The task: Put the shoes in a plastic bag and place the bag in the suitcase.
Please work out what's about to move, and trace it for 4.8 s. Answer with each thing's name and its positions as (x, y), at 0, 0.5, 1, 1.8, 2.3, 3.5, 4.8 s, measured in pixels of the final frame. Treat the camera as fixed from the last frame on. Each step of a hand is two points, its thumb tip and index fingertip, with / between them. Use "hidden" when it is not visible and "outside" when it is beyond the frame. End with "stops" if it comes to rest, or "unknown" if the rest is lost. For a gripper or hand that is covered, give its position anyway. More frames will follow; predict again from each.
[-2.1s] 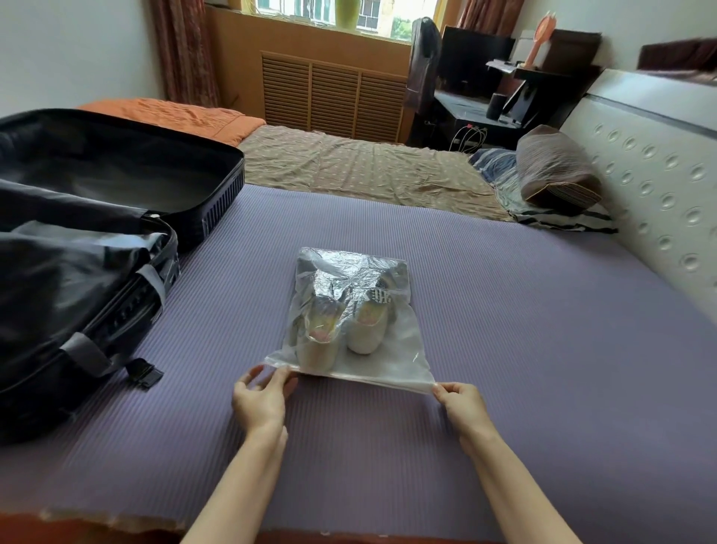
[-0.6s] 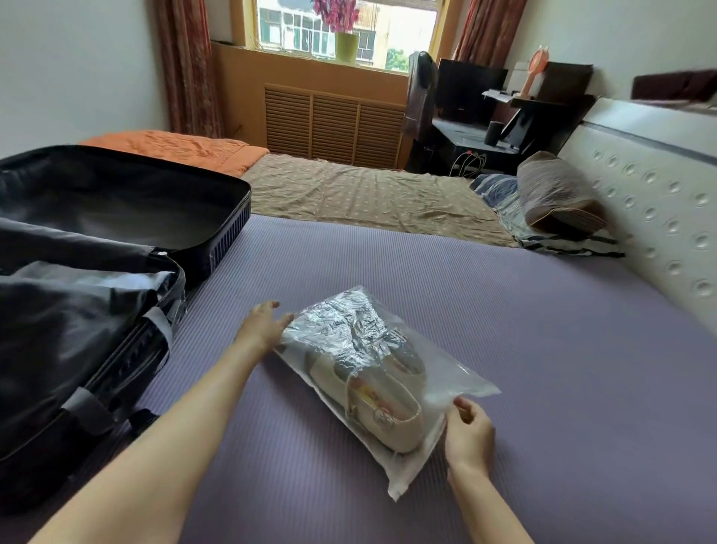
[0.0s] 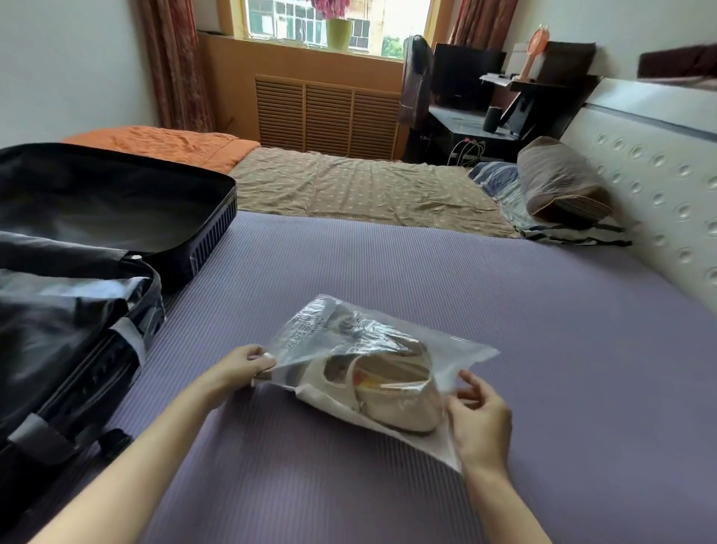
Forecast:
clear plastic bag with beige shoes: (370, 376) (367, 387) (313, 381) outside outside outside outside
left hand: (272, 360)/(274, 362) (289, 337)/(278, 324) (224, 356)/(232, 336) outside outside outside outside
right hand: (441, 400)/(451, 375) (425, 408)/(445, 386) (365, 365)/(393, 343) outside outside outside outside

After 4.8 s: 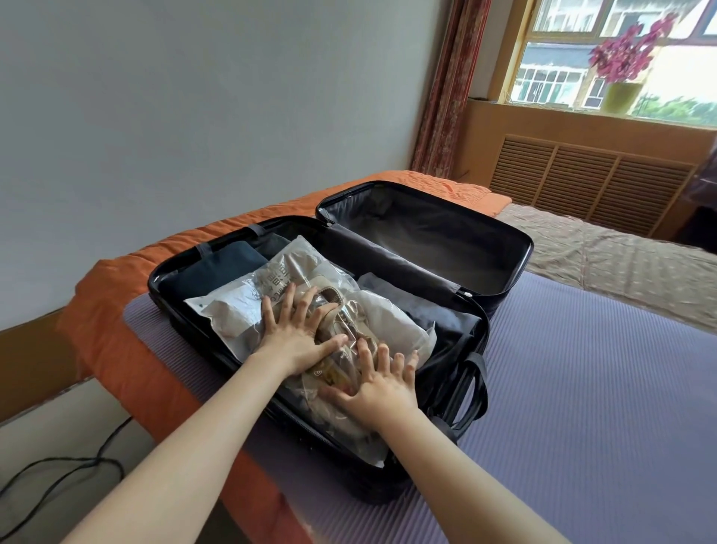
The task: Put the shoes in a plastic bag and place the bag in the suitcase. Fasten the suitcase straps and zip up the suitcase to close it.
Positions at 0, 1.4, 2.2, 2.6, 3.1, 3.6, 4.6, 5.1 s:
clear plastic bag with beige shoes: (319, 331) (338, 332) outside outside outside outside outside outside
black hard-shell suitcase: (336, 314) (341, 307) (567, 435) (607, 464) (597, 459) (601, 449) stops
left hand: (347, 337)/(336, 298) (292, 353)/(270, 314) outside/(709, 542) outside outside outside/(704, 506) outside outside
right hand: (322, 382)/(363, 334) (454, 409)/(460, 390) outside outside outside outside outside outside

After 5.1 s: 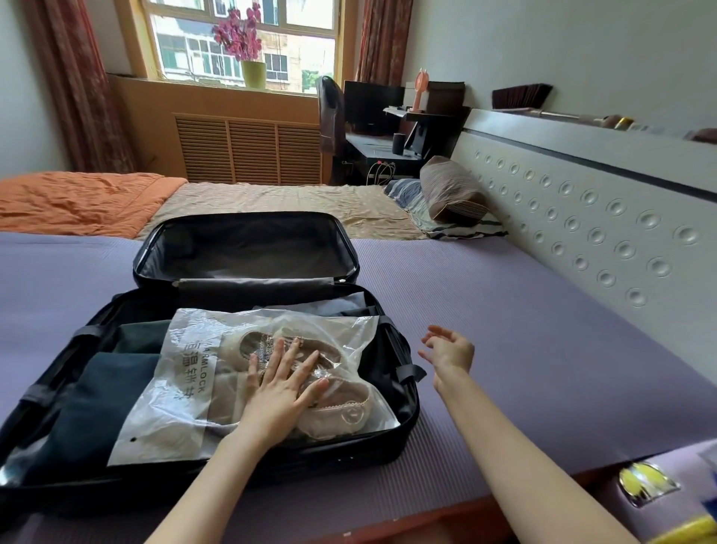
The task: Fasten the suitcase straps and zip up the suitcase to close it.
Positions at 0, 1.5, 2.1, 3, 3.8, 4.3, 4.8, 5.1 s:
gray strap with pronged buckle: (68, 447) (68, 447) (415, 354) (444, 326) (313, 329) (274, 331) (232, 339) (221, 336)
left hand: (326, 385)/(320, 344) (325, 385)/(317, 344) (409, 342)/(401, 314) (418, 365)/(409, 338) (288, 315)/(290, 316) (231, 334)/(226, 319) (176, 336)/(171, 324) (77, 333)/(83, 327)
right hand: (432, 347)/(428, 332) (445, 374)/(441, 374) (412, 351)/(422, 361) (437, 329)/(440, 329) (294, 321)/(294, 312) (245, 341)/(247, 310) (189, 354)/(189, 327) (184, 353)/(185, 328)

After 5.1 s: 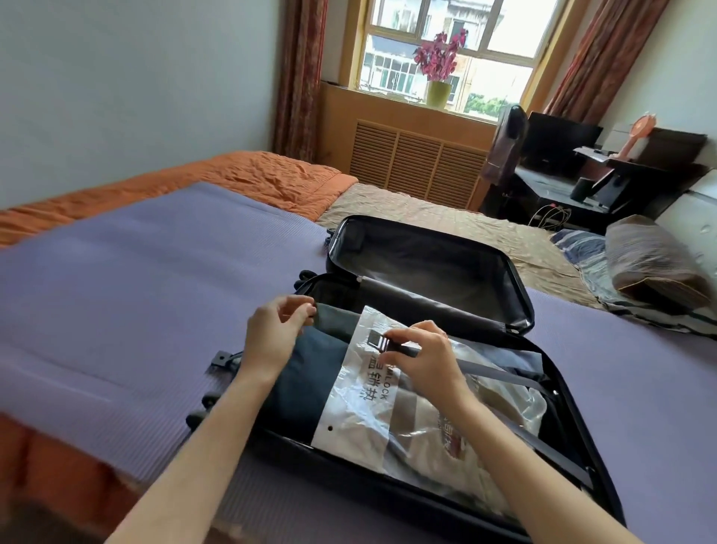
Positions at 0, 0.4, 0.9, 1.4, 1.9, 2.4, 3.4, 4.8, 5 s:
gray strap with pronged buckle: (383, 342) (371, 339) (373, 342) (385, 337) (425, 346) (419, 357) (417, 367) (420, 373) (421, 376)
gray strap with socket buckle: (222, 361) (221, 360) (221, 360) (261, 290) (385, 349) (392, 354) (391, 357) (392, 365) (392, 367)
left hand: (309, 306)/(313, 302) (211, 357)/(207, 358) (231, 359)/(210, 360) (269, 292)/(262, 286) (400, 355)/(397, 350) (400, 361)/(410, 338) (396, 362)/(401, 324) (410, 385)/(415, 359) (417, 386)/(413, 358)
right hand: (377, 356)/(382, 332) (365, 353)/(370, 328) (371, 358)/(372, 332) (379, 356)/(385, 327) (418, 363)/(426, 335) (415, 370)/(420, 345) (417, 380)/(420, 357) stops

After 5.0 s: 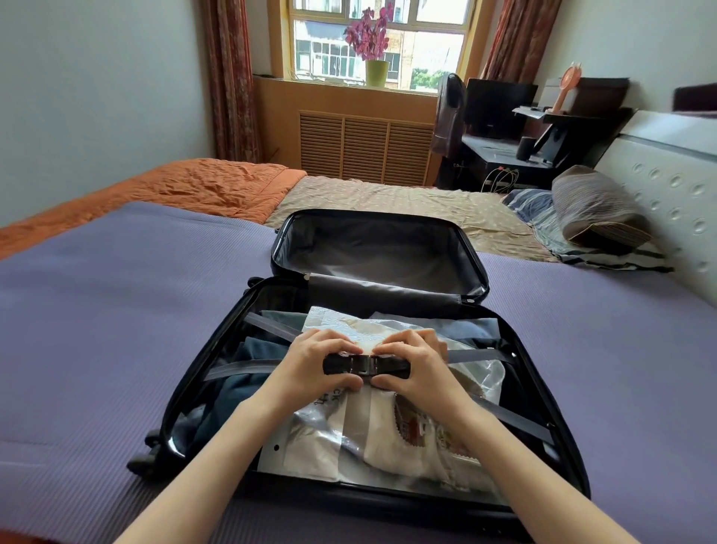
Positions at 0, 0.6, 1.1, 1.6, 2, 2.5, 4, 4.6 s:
black hard-shell suitcase: (375, 370) (375, 370) (375, 370) (360, 361) (351, 353) (354, 348) (368, 328) (390, 297)
gray strap with pronged buckle: (378, 366) (382, 359) (395, 362) (451, 357) stops
gray strap with socket buckle: (342, 365) (361, 360) (376, 360) (369, 362) stops
left hand: (367, 380)/(363, 350) (355, 366)/(356, 354) (388, 370)/(376, 348) (451, 341)/(424, 325) (441, 348)/(428, 329) (432, 349)/(429, 345) (438, 290)/(428, 284) (508, 177)/(495, 182)
right hand: (368, 375)/(369, 348) (380, 365)/(382, 334) (410, 394)/(392, 354) (512, 319)/(514, 318) (492, 286)/(495, 298) (470, 282)/(477, 296) (486, 294)/(493, 266) (489, 291)/(505, 263)

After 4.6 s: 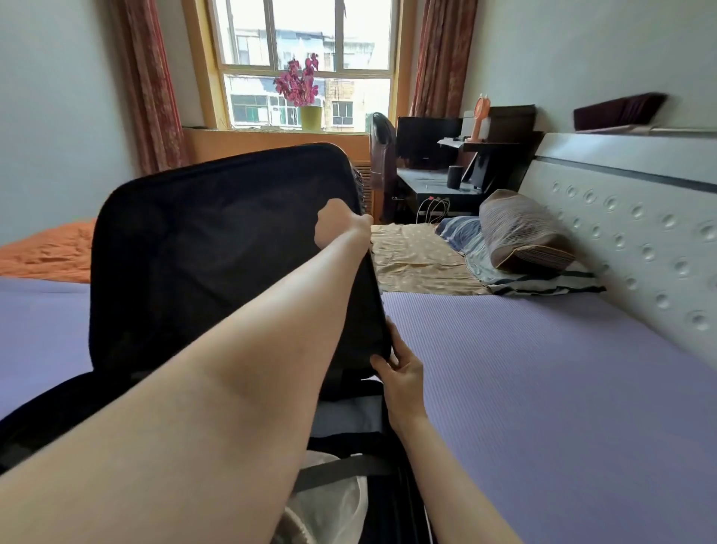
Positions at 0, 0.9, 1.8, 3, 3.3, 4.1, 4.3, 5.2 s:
black hard-shell suitcase: (230, 387) (189, 414) (91, 502) outside outside outside outside outside
left hand: (368, 213)/(354, 221) (353, 144)/(343, 70) (398, 346)/(380, 243) outside outside/(217, 515) outside outside outside/(270, 429)
right hand: (370, 357)/(385, 319) (388, 303)/(389, 255) (369, 264)/(394, 230) outside outside outside outside outside/(289, 529)

